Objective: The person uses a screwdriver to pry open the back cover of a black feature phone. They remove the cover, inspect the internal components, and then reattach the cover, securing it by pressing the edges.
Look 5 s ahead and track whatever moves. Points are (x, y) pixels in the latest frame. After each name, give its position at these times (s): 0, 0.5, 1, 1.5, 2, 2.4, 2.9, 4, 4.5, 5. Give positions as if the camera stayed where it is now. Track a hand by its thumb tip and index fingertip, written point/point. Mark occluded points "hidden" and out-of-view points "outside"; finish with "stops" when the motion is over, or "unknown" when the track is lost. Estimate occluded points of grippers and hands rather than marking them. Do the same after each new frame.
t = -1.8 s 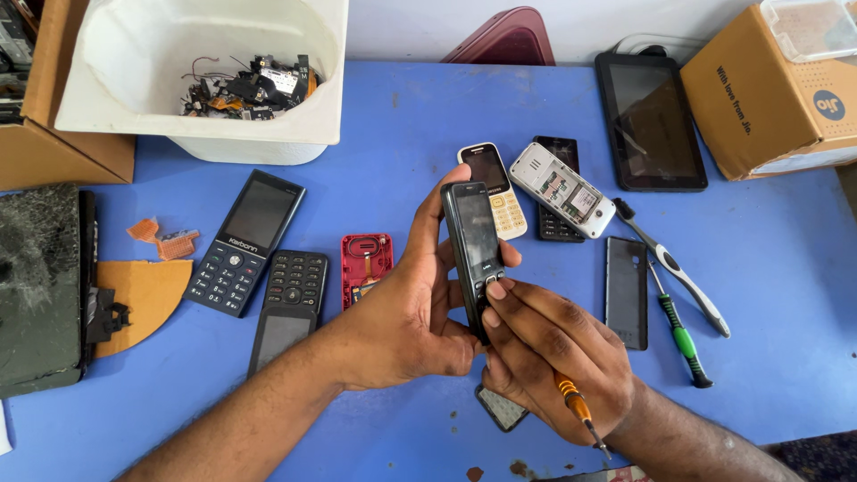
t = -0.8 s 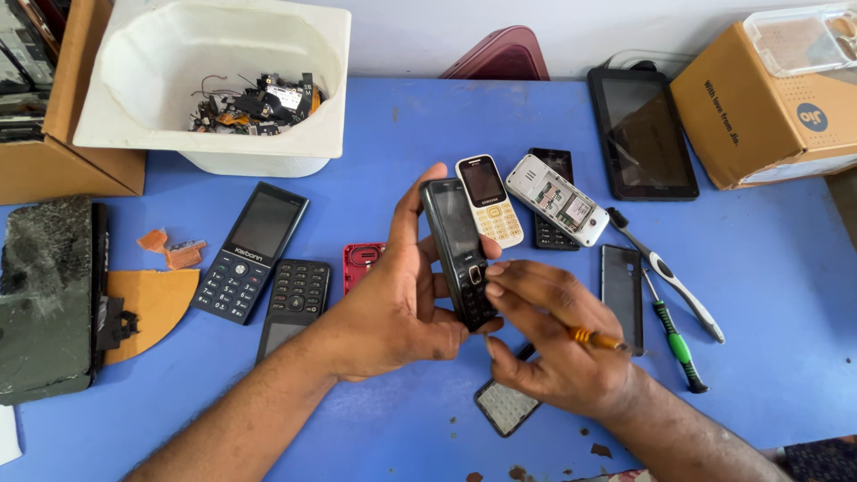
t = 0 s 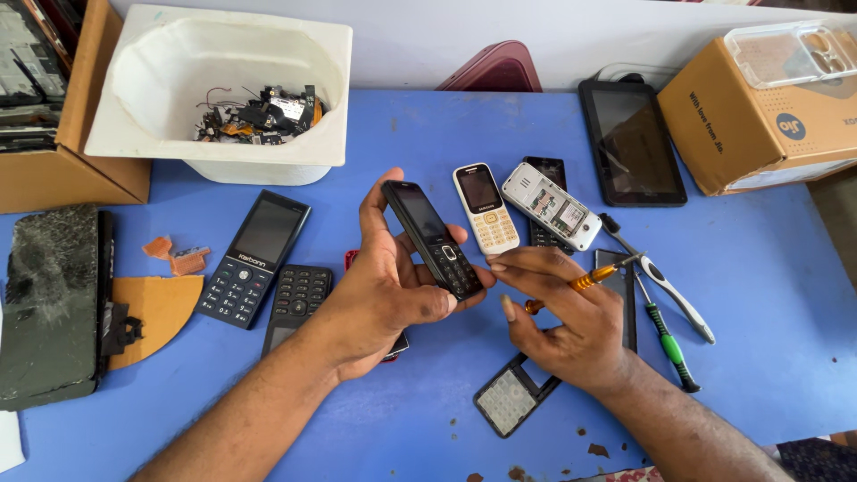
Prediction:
black feature phone with silver-rimmed center key: (433, 240) (419, 230) (418, 222) (427, 228) (426, 227) (415, 223) stops
orange screwdriver: (584, 283) (617, 275) (542, 285) (481, 285) (480, 290) (478, 287) (477, 287) (476, 282) (476, 279) hidden
left hand: (450, 306)/(398, 174) (442, 295)/(386, 167) (437, 276)/(384, 162) (451, 286)/(389, 168) (459, 290)/(385, 167) (456, 289)/(369, 167) (457, 289)/(371, 168) (452, 289)/(370, 166) (456, 281)/(373, 171) (453, 285)/(370, 181)
right hand: (506, 296)/(499, 264) (545, 274)/(573, 230) (525, 299)/(534, 242) (495, 306)/(498, 280) (493, 303)/(495, 281) (489, 300)/(496, 282) (490, 299)/(494, 285) (491, 298)/(491, 283) (486, 303)/(486, 274) (485, 304)/(480, 272)

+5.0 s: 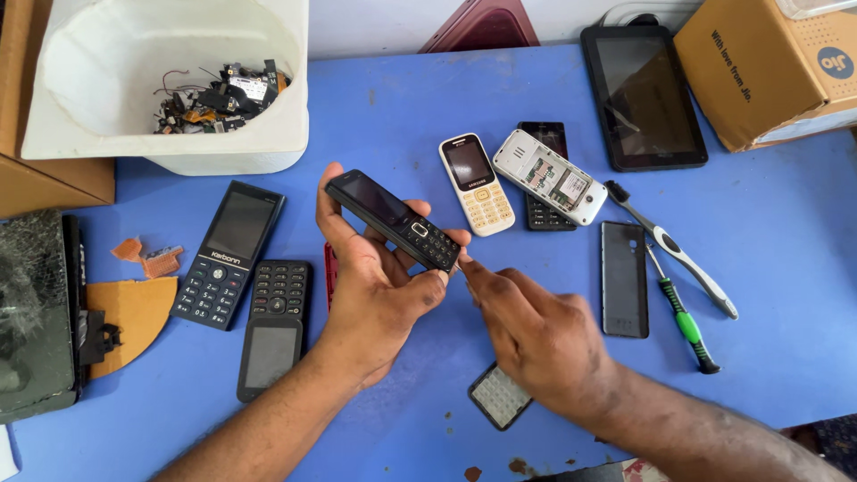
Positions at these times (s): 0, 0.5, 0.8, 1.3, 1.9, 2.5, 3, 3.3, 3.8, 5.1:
orange screwdriver: hidden hidden hidden hidden hidden hidden hidden hidden (472, 296) (517, 284)
left hand: (441, 282)/(343, 171) (446, 285)/(341, 174) (456, 291)/(329, 189) (449, 300)/(354, 179) (453, 294)/(354, 171) (448, 302)/(350, 164) (451, 294)/(338, 170) (450, 294)/(334, 176) (451, 296)/(342, 172) (442, 299)/(344, 171)
right hand: (479, 300)/(471, 265) (485, 301)/(468, 261) (489, 307)/(471, 267) (484, 295)/(482, 279) (486, 295)/(482, 269) (480, 300)/(490, 295) (481, 302)/(474, 262) (479, 301)/(474, 266) (479, 312)/(466, 311) (506, 279)/(511, 239)

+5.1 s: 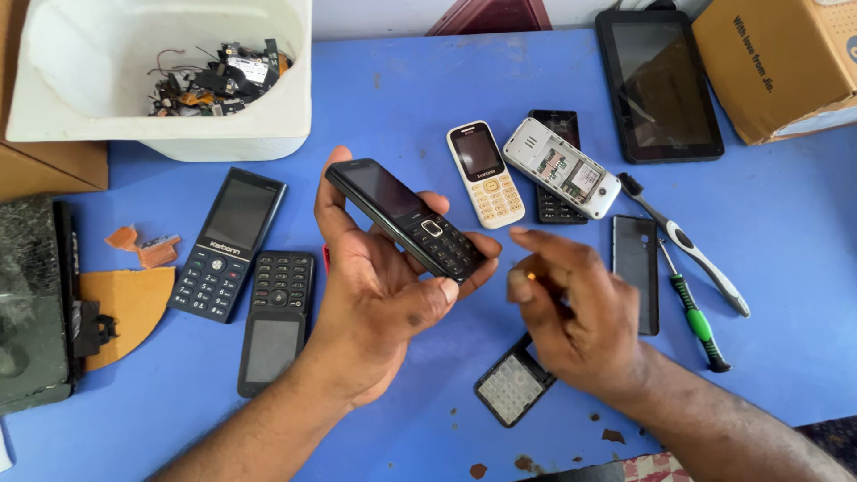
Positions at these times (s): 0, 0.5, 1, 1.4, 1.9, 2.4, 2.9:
black feature phone with silver-rimmed center key: (406, 220) (399, 214) (404, 223) (402, 214) (415, 220) (416, 219) (423, 223)
left hand: (456, 291)/(354, 155) (419, 291)/(354, 133) (441, 313)/(347, 132) (456, 311)/(334, 131) (465, 316)/(352, 138) (466, 317)/(363, 142) (469, 321)/(370, 144)
right hand: (520, 271)/(526, 230) (484, 299)/(482, 290) (517, 282)/(519, 236) (481, 316)/(474, 272) (474, 314)/(487, 266) (478, 300)/(479, 270) (474, 316)/(481, 267)

